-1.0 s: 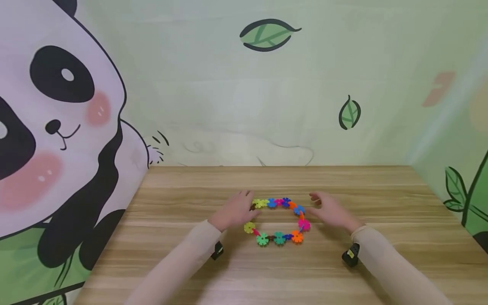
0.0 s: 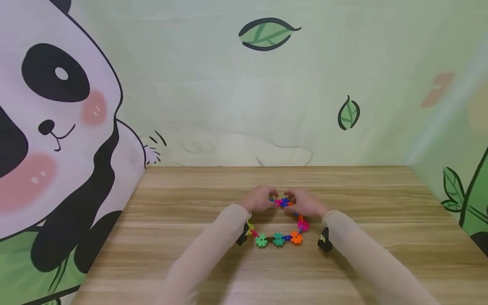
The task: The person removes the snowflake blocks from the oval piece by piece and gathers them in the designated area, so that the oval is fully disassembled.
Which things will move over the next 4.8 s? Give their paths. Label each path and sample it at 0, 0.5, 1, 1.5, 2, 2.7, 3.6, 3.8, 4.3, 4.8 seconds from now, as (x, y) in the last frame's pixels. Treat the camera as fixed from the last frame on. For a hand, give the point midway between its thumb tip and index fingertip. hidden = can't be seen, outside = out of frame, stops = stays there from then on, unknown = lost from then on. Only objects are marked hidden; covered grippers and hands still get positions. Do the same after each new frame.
dark blue snowflake block: (284, 202) (284, 203) (284, 200) (285, 200) (286, 199) (281, 197) (276, 197) (276, 197) (272, 196) (251, 189)
orange snowflake block: (291, 204) (290, 205) (290, 203) (291, 203) (293, 200) (288, 199) stops
left hand: (273, 198) (273, 201) (272, 199) (268, 199) (266, 200) (267, 192) (271, 193) (271, 193) (268, 192) (249, 185)

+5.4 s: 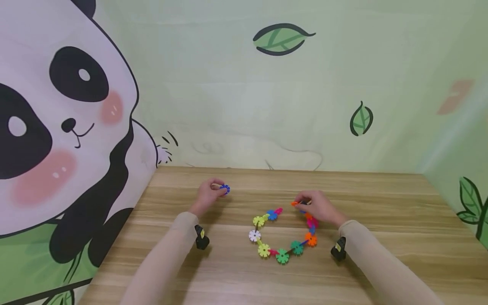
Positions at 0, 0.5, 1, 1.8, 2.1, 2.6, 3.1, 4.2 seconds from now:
dark blue snowflake block: (225, 189) (203, 194) (197, 197) stops
left hand: (225, 185) (204, 191) (198, 193) (196, 191) (200, 189) (232, 186) (263, 192) (286, 200)

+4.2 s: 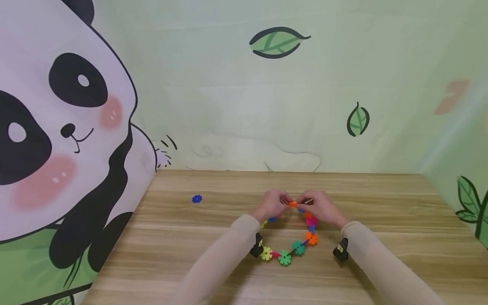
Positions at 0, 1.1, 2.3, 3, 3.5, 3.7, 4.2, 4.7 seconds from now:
orange snowflake block: (294, 204) (290, 202) (291, 201) (287, 199) (256, 190) (242, 190) (218, 195) (212, 200)
left hand: (285, 202) (284, 201) (287, 199) (282, 197) (255, 188) (241, 187) (220, 191) (214, 196)

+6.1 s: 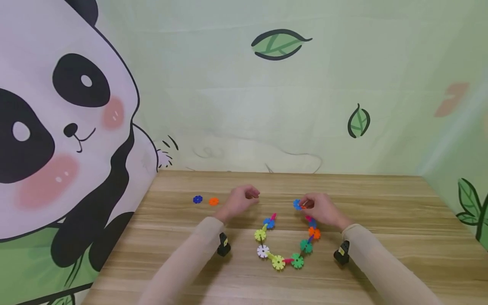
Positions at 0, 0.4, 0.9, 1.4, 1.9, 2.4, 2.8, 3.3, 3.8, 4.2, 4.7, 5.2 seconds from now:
multicolored snowflake block chain: (287, 236) (287, 237) (288, 237) (288, 237) (290, 238) (291, 240) (293, 241) stops
light blue snowflake block: (298, 204) (297, 204) (297, 204) (297, 205) (294, 204) (291, 204) (289, 205) (288, 206) (275, 199) (253, 197) (232, 199) (221, 200)
left hand: (256, 194) (271, 194) (284, 200) (286, 201) (284, 201) (283, 200) (284, 201) (283, 202) (271, 196) (252, 191) (232, 195) (222, 195)

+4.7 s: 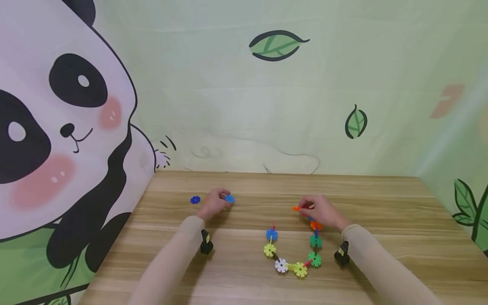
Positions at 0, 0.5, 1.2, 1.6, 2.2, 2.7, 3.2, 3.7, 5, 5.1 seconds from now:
light blue snowflake block: (230, 199) (219, 200) stops
orange snowflake block: (297, 208) (294, 208) (295, 208) (294, 208) (294, 208) (293, 208) (290, 208) (288, 207) stops
left hand: (230, 195) (220, 196) (223, 193) (240, 195) (264, 197) (281, 205) (284, 205) (280, 205) stops

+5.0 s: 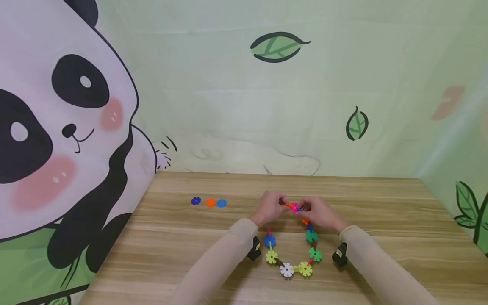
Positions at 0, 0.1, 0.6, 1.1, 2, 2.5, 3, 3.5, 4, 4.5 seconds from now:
orange snowflake block: (289, 205) (288, 205) (279, 201) (254, 200) (212, 208) (198, 213) (193, 217) stops
left hand: (282, 203) (282, 203) (274, 200) (252, 198) (215, 203) (201, 209) (197, 213) (198, 212) (204, 207) (229, 202)

